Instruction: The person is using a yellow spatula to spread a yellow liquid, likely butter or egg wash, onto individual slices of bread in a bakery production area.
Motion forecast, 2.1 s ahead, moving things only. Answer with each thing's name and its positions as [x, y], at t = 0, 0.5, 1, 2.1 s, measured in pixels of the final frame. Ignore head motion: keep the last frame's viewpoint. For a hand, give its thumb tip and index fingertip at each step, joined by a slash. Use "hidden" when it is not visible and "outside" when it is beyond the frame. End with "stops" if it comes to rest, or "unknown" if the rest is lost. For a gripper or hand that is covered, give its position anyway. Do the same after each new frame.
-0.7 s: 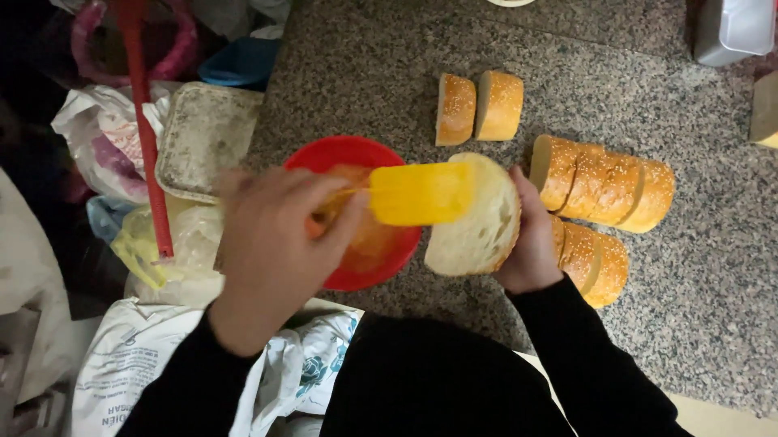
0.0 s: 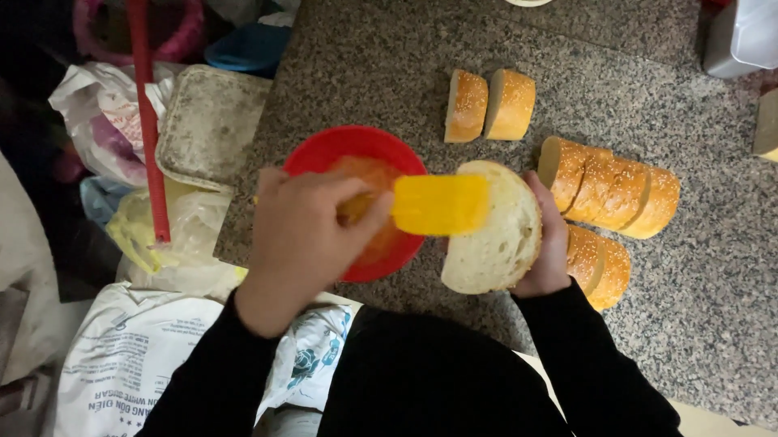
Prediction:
yellow spatula: [401, 204] [354, 215] [361, 210] [391, 232]
slice of sesame bread: [494, 228] [496, 231] [497, 229] [499, 199]
left hand: [389, 195]/[374, 208] [358, 207]/[349, 217] [363, 209]/[356, 222] [371, 233]/[377, 223]
right hand: [535, 177]/[476, 174] [535, 189]/[497, 190] [535, 201]/[486, 194] [540, 168]/[496, 159]

